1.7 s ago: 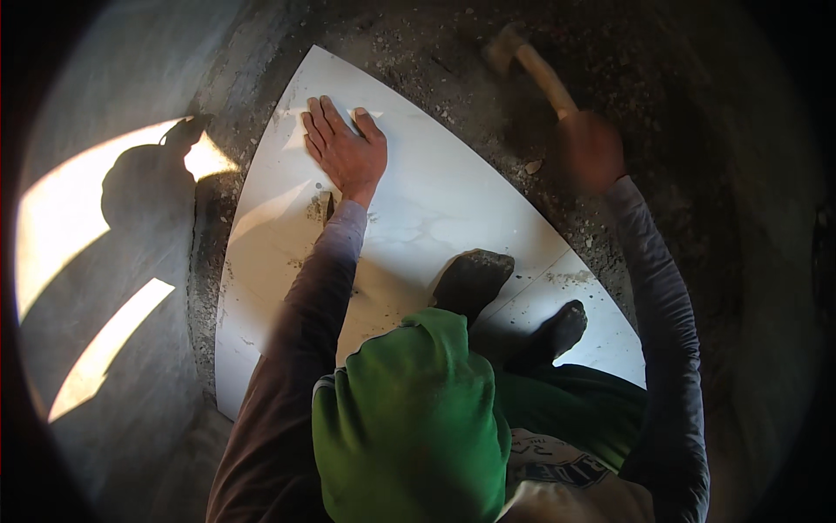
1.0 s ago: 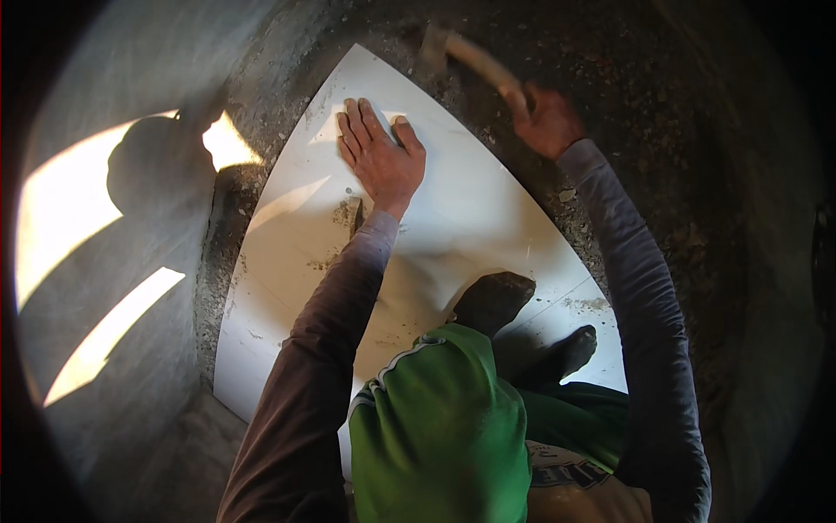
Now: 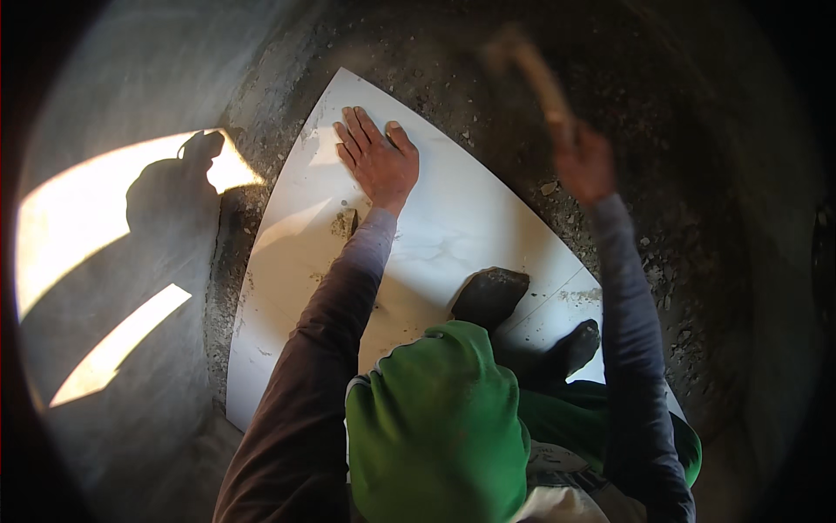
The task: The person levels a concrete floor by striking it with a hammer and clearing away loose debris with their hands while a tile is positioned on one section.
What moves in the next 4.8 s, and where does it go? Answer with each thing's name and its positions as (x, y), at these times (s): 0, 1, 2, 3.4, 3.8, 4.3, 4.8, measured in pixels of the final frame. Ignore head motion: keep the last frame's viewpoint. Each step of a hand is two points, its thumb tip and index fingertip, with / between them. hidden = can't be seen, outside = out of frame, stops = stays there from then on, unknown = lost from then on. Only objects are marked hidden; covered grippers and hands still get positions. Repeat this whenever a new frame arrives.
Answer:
wooden-handled hatchet hammer: (538, 78) (369, 57) (381, 55) (381, 56) (389, 66) (476, 142) (425, 104)
left hand: (394, 125)/(357, 109) (401, 129)/(364, 111) (402, 129)/(363, 111) (400, 130)/(361, 109) (402, 129)/(365, 107) (367, 96)/(345, 76) (360, 105)/(347, 84)
right hand: (555, 125)/(559, 132) (384, 77)/(408, 86) (397, 87)/(419, 97) (394, 85)/(413, 98) (405, 92)/(424, 102) (504, 172)/(523, 168) (443, 123)/(464, 115)

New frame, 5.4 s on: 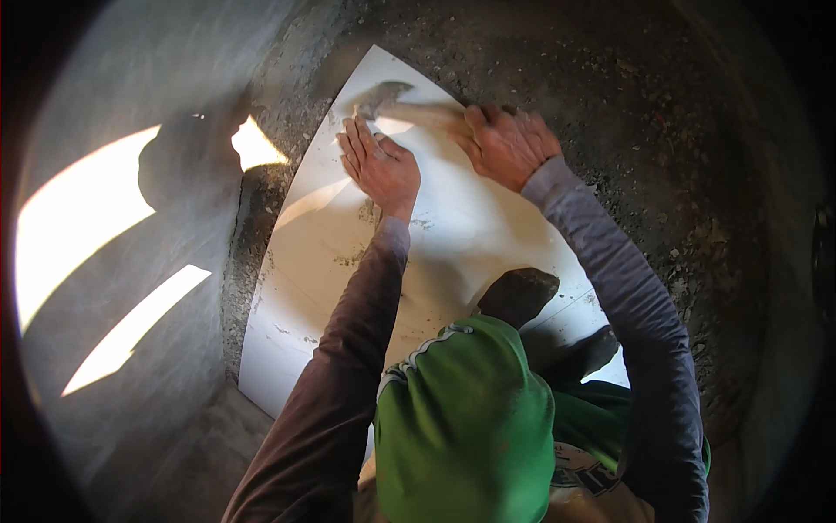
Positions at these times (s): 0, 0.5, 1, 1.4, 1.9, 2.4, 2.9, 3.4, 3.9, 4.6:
wooden-handled hatchet hammer: (425, 116) (419, 82) (466, 77) (624, 133) (580, 143) (602, 160) (716, 281) (667, 377) (661, 360) (667, 357)
left hand: (384, 136)/(359, 116) (390, 134)/(363, 114) (384, 117)/(362, 91) (387, 90)/(357, 74) (409, 89)/(393, 60) (446, 103)/(433, 69) (585, 252)/(598, 212) (605, 231)/(620, 190) (590, 249)/(591, 243) (598, 242)/(595, 237)
right hand: (462, 138)/(479, 116) (454, 114)/(472, 93) (503, 114)/(525, 105) (627, 175)/(640, 188) (599, 190)/(619, 192) (621, 203)/(641, 192) (716, 321)/(731, 318) (653, 405)/(655, 412) (644, 388)/(645, 393) (650, 380)/(645, 383)

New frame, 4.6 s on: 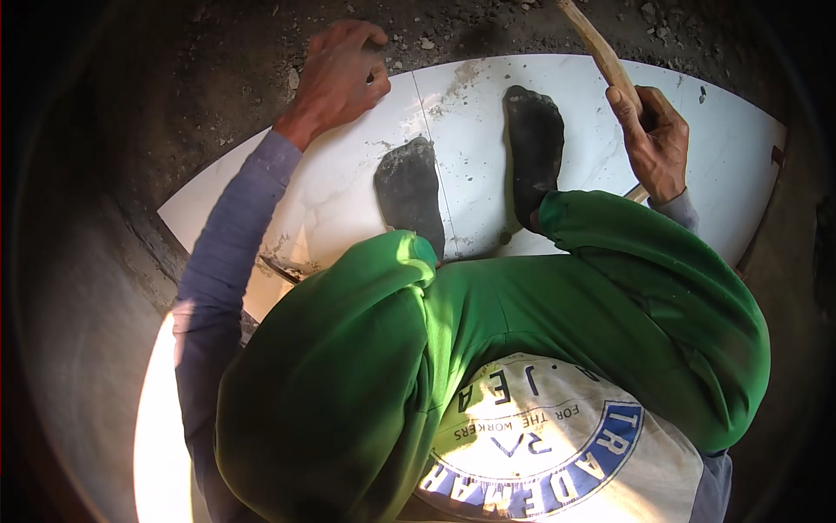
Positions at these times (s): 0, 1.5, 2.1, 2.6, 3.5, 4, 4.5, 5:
wooden-handled hatchet hammer: (598, 50) outside outside outside (209, 66) (198, 120) (171, 149) (184, 100)
left hand: (377, 77)/(372, 77) (255, 84)/(216, 82) (210, 111)/(178, 125) (223, 173)/(203, 192) (223, 174)/(204, 193) (223, 166)/(203, 186) (228, 172)/(208, 192) (222, 171)/(201, 191)
right hand: (609, 93)/(623, 101) outside outside (394, 3)/outside (232, 90)/(266, 60) (210, 116)/(238, 88) (193, 148)/(214, 122) (208, 101)/(239, 71)

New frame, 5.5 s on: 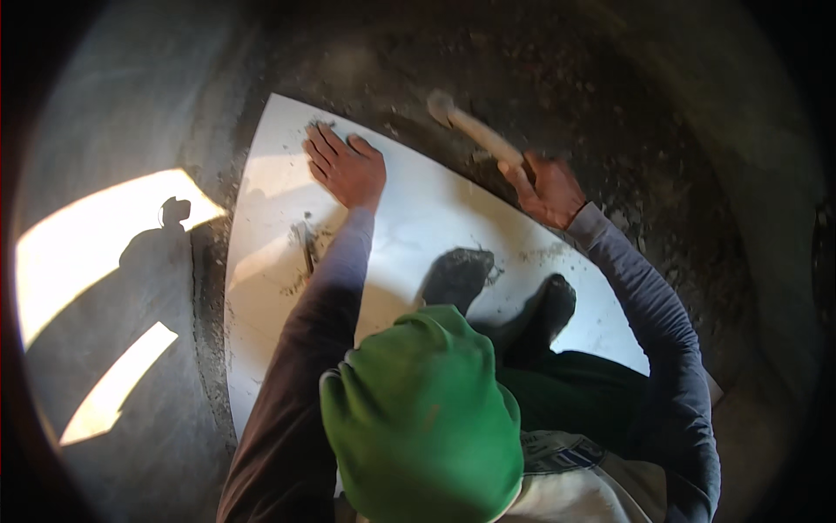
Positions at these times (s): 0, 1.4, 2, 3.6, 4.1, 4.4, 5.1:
wooden-handled hatchet hammer: (481, 135) (594, 213) (659, 205) (681, 252) (663, 280) (618, 204) (676, 200)
left hand: (355, 133)/(322, 122) (501, 163)/(474, 125) (458, 112)/(451, 74) (486, 164)/(469, 141) (419, 191)/(405, 164) (501, 191)/(487, 164) (418, 166)/(423, 151)
right hand: (509, 168)/(527, 170) (600, 244)/(605, 255) (646, 215)/(634, 226) (671, 254)/(654, 262) (647, 288)/(637, 297) (617, 237)/(614, 241) (674, 234)/(676, 240)

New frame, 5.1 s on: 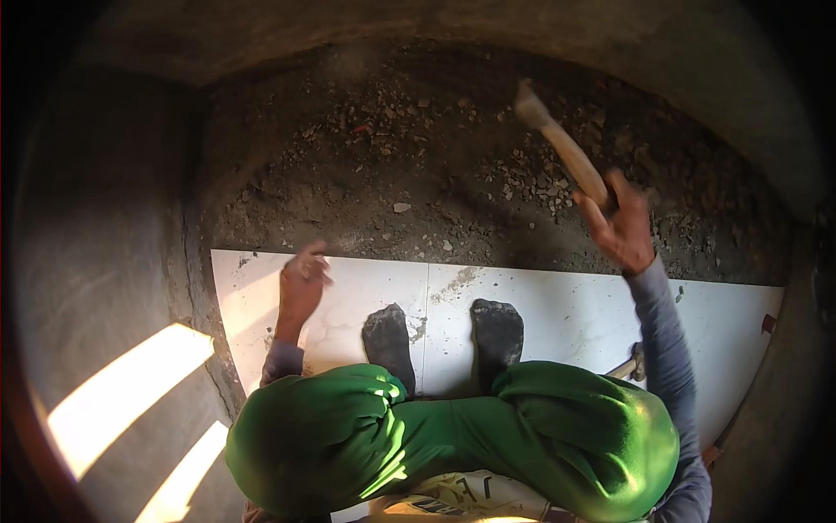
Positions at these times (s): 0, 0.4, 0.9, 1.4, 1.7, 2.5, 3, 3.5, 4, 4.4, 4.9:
wooden-handled hatchet hammer: (566, 149) (496, 102) (487, 61) (468, 73) (477, 87) (482, 98) (466, 61) (438, 105) (392, 197) (399, 199) (450, 84)
left hand: (321, 262)/(323, 247) (293, 235)/(275, 225) (294, 232)/(275, 223) (292, 234)/(273, 226) (292, 233)/(273, 226) (293, 234)/(274, 224) (296, 231)/(276, 224) (295, 234)/(275, 226) (291, 236)/(270, 230) (291, 237)/(269, 231) (296, 232)/(275, 225)
right hand: (582, 190)/(598, 192) (523, 120)/(548, 105) (499, 95)/(524, 89) (485, 100)/(509, 87) (497, 126)/(514, 106) (493, 127)/(508, 108) (487, 86)/(514, 86) (463, 113)/(489, 94) (435, 150)/(449, 120) (440, 150)/(457, 124) (460, 111)/(472, 93)

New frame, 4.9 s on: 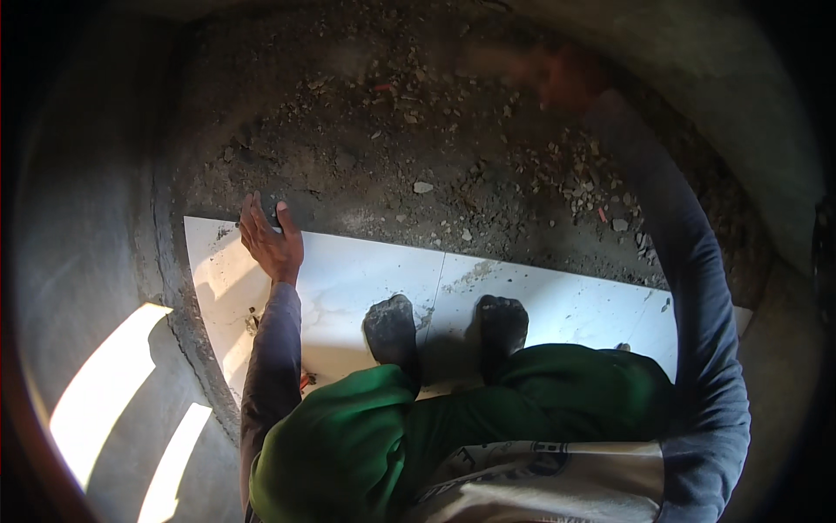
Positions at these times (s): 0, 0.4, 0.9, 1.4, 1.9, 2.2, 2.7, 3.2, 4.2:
wooden-handled hatchet hammer: (494, 60) (515, 31) (450, 59) (449, 178) (511, 37) (520, 114) (537, 48) (464, 97) (523, 79)
right hand: (503, 95)/(512, 75) (507, 71)/(527, 58) (486, 80)/(506, 66) (493, 115)/(508, 87) (515, 82)/(537, 70) (531, 138)/(536, 108) (529, 88)/(541, 77) (508, 124)/(532, 113) (537, 120)/(542, 101)

